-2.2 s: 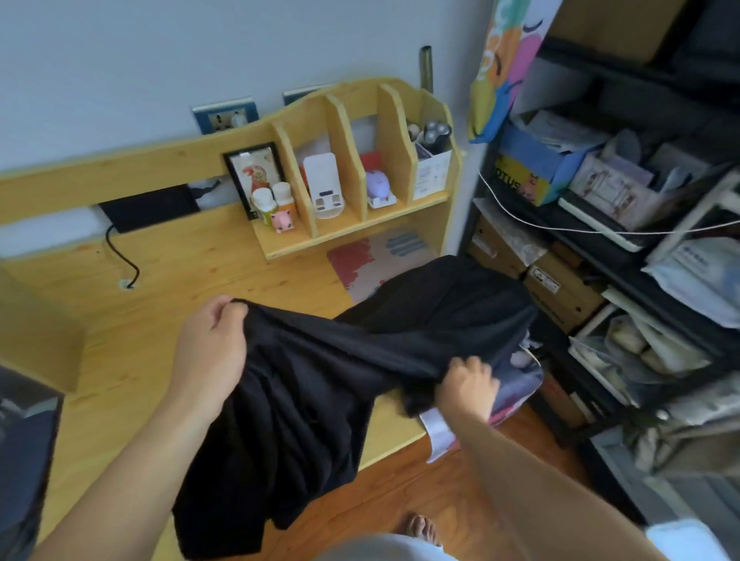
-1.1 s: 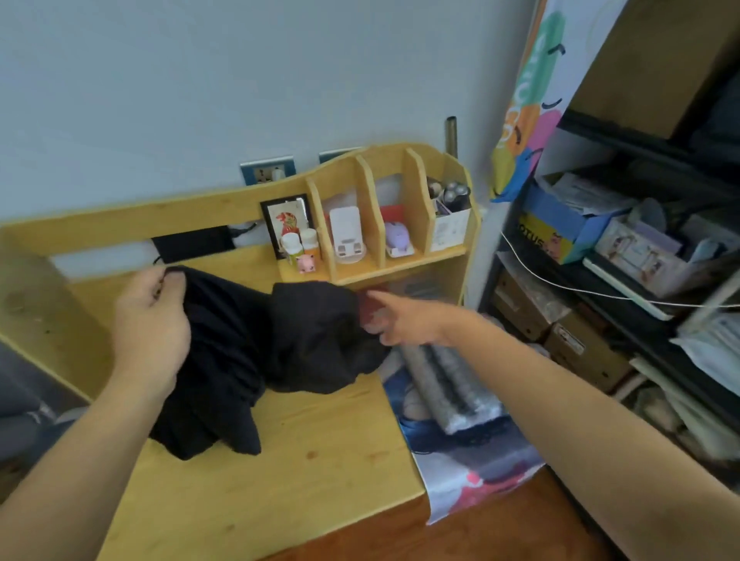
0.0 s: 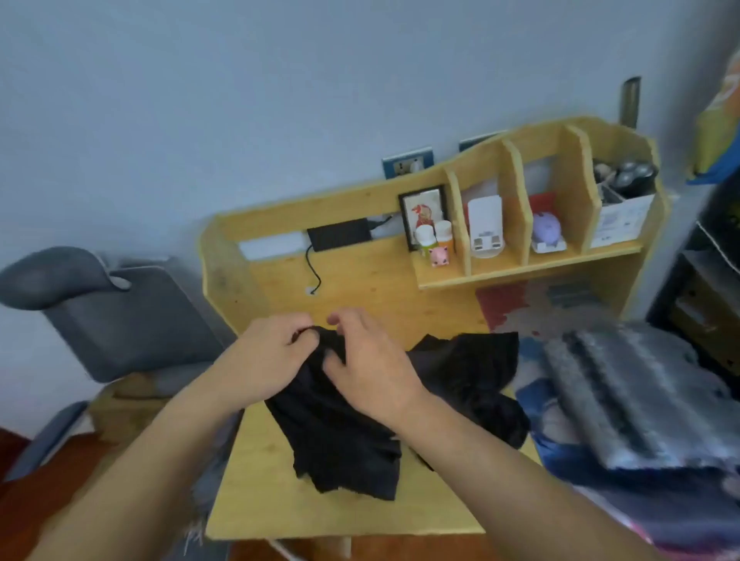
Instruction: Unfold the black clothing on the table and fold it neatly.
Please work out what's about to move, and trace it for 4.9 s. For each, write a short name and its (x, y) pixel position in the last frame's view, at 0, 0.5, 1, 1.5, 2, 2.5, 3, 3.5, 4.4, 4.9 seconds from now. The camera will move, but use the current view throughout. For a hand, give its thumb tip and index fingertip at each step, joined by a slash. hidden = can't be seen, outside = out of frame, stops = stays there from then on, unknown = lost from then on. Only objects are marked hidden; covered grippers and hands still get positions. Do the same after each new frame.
black cloth garment: (376, 428) (257, 429) (176, 401) (171, 399) (173, 393) (201, 387) (240, 384) (276, 399) (300, 359) (315, 409)
left hand: (316, 328)/(297, 353) (234, 292)/(212, 313) (150, 220)/(166, 234) (151, 213)/(169, 212) (146, 201)/(162, 196) (150, 200)/(161, 193) (180, 225)/(196, 227) (228, 275)/(221, 294) (210, 242)/(205, 258) (222, 213)/(220, 227)
right hand: (326, 348)/(329, 315) (289, 297)/(257, 273) (194, 389)/(201, 408) (180, 360)/(186, 343) (176, 366)/(197, 352) (205, 270)/(212, 252) (309, 270)/(323, 287) (344, 289)/(348, 297) (438, 211)/(440, 194) (392, 357)/(378, 349)

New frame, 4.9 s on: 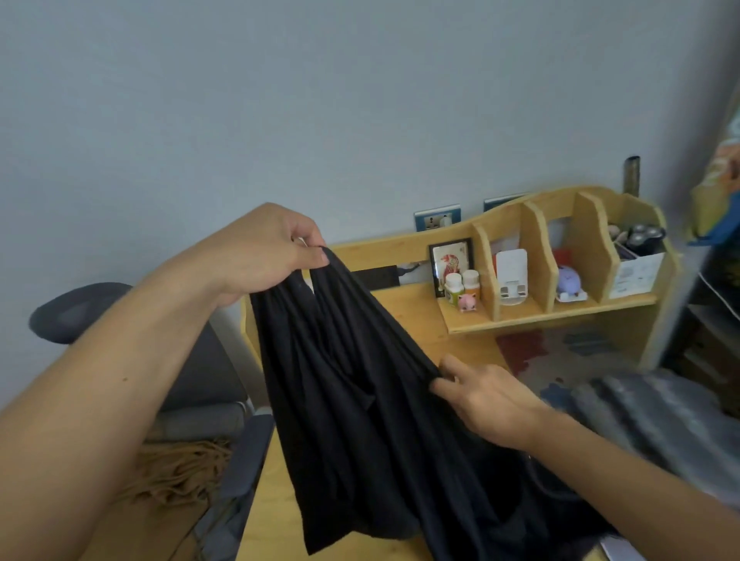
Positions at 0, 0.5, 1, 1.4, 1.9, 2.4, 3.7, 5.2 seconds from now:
black cloth garment: (393, 440) (342, 415) (337, 404) (361, 352) (331, 337) (354, 405) (265, 349) (366, 419)
left hand: (327, 256)/(326, 267) (316, 228)/(310, 236) (270, 209)/(268, 219) (184, 188)/(186, 199) (184, 243)/(188, 252) (206, 247)/(209, 252) (205, 174)/(208, 172) (237, 344)/(238, 355)
right hand: (450, 394)/(437, 385) (371, 386)/(390, 380) (409, 358)/(414, 368) (511, 295)/(505, 298) (445, 280)/(485, 293) (488, 377)/(474, 381) (308, 383)/(309, 378) (506, 366)/(534, 369)

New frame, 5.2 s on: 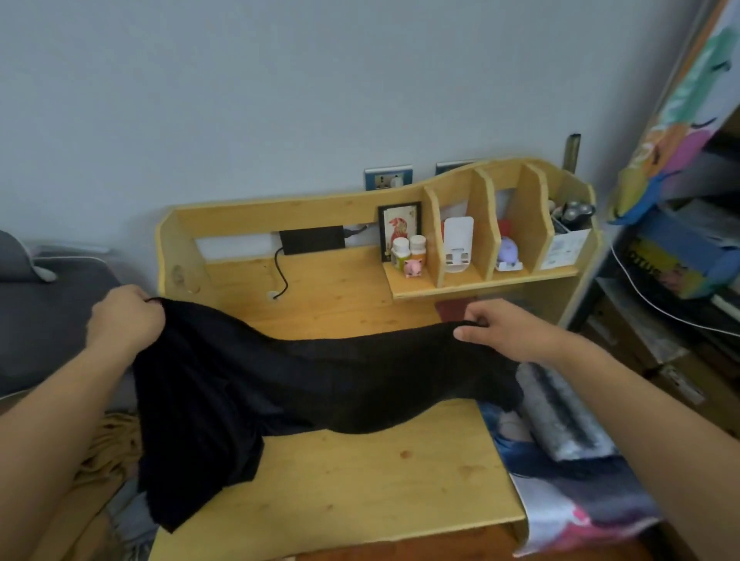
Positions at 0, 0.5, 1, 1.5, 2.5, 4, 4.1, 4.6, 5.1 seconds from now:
black cloth garment: (306, 387) (342, 429) (357, 515) (359, 509) (350, 515) (323, 369) (310, 332) (283, 364) (358, 440)
left hand: (151, 306)/(152, 320) (334, 360)/(337, 380) (374, 410)/(354, 406) (344, 392)/(354, 405) (326, 366)/(363, 399) (143, 290)/(142, 292) (92, 276)/(104, 279) (248, 308)/(241, 269) (347, 346)/(337, 355)
right hand: (452, 332)/(477, 335) (347, 353)/(370, 361) (369, 352)/(336, 389) (350, 405)/(340, 381) (350, 414)/(351, 388) (517, 183)/(523, 182) (542, 143)/(554, 144) (396, 236)/(395, 234) (341, 335)/(343, 335)

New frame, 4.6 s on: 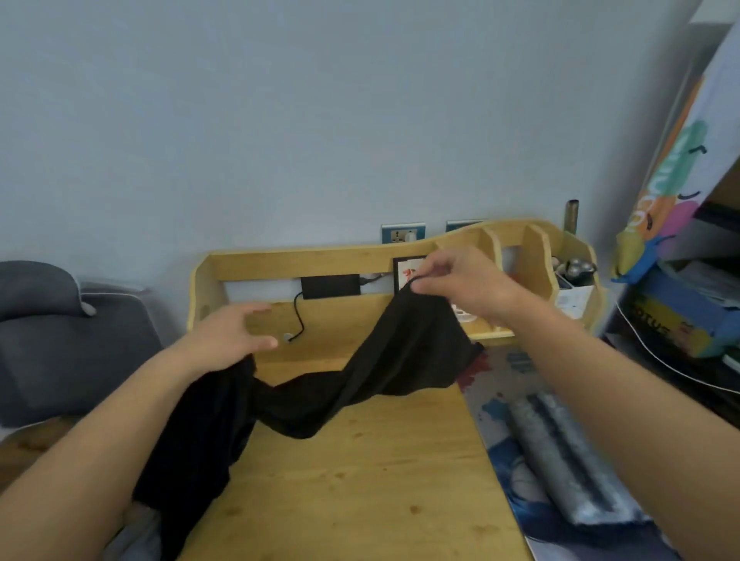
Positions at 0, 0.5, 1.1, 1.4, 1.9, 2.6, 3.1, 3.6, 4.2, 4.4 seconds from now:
black cloth garment: (306, 399) (374, 479) (350, 405) (353, 453) (369, 495) (418, 358) (420, 474) (334, 438) (362, 449) (361, 456)
left hand: (277, 345)/(272, 310) (365, 385)/(356, 394) (275, 247)/(263, 242) (184, 504)/(175, 466) (160, 450)/(160, 458) (173, 311)/(183, 321) (210, 408)/(212, 401) (93, 250)/(111, 245) (347, 471)/(349, 478) (375, 516)/(368, 505)
right hand: (413, 286)/(413, 284) (360, 375)/(362, 375) (530, 191)/(525, 193) unknown

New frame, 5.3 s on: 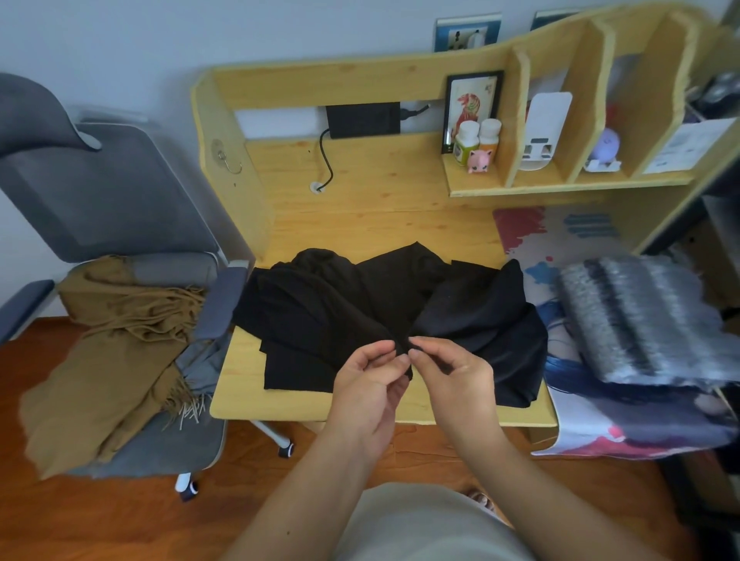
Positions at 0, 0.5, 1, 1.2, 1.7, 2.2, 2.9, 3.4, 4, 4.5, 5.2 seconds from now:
black cloth garment: (393, 315) (395, 315) (395, 315) (395, 312) (395, 311) (433, 300) (584, 29) (544, 105) (499, 127) (472, 155) (490, 165)
left hand: (410, 362)/(398, 342) (404, 361)/(401, 346) (399, 363)/(401, 345) (399, 359)/(394, 341) (402, 348)/(403, 337) (436, 221)/(438, 174) outside (350, 68)/(372, 53) (370, 98)/(378, 107) (455, 15)/outside outside
right hand: (415, 354)/(410, 338) (414, 367)/(409, 347) (414, 371)/(415, 345) (413, 373)/(414, 340) (410, 371)/(412, 339) (520, 149)/(506, 151) unknown

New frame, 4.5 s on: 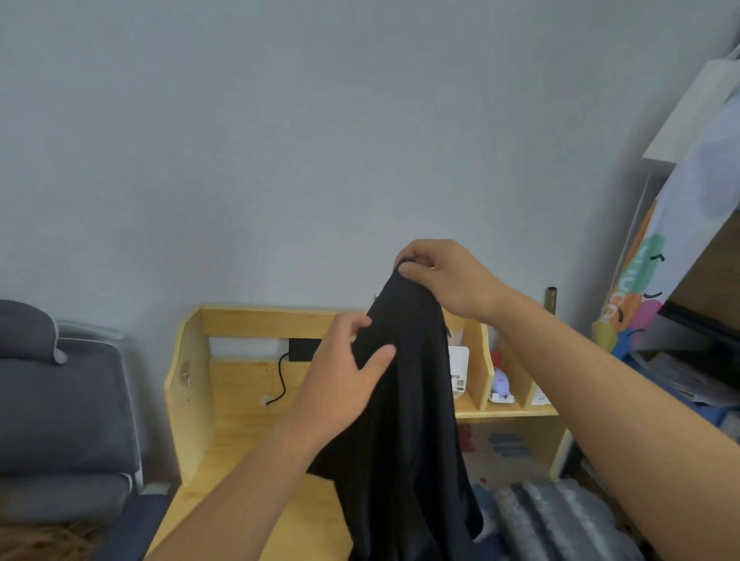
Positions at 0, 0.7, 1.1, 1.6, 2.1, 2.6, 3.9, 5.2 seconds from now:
black cloth garment: (405, 422) (417, 429) (410, 440) (431, 415) (432, 412) (436, 412) (456, 420) (394, 295)
left hand: (389, 345)/(374, 318) (381, 329)/(401, 331) (419, 352)/(400, 378) (443, 345)/(428, 357) (426, 362)/(436, 351) (437, 354)/(426, 376) (459, 316)/(438, 298) (388, 95)/(350, 115)
right hand: (405, 263)/(395, 270) (421, 275)/(410, 281) (423, 265)/(411, 272) (447, 207)/(434, 211) (446, 212)/(433, 216) (458, 206)/(443, 209) (469, 191)/(456, 194) (495, 64)/(480, 68)

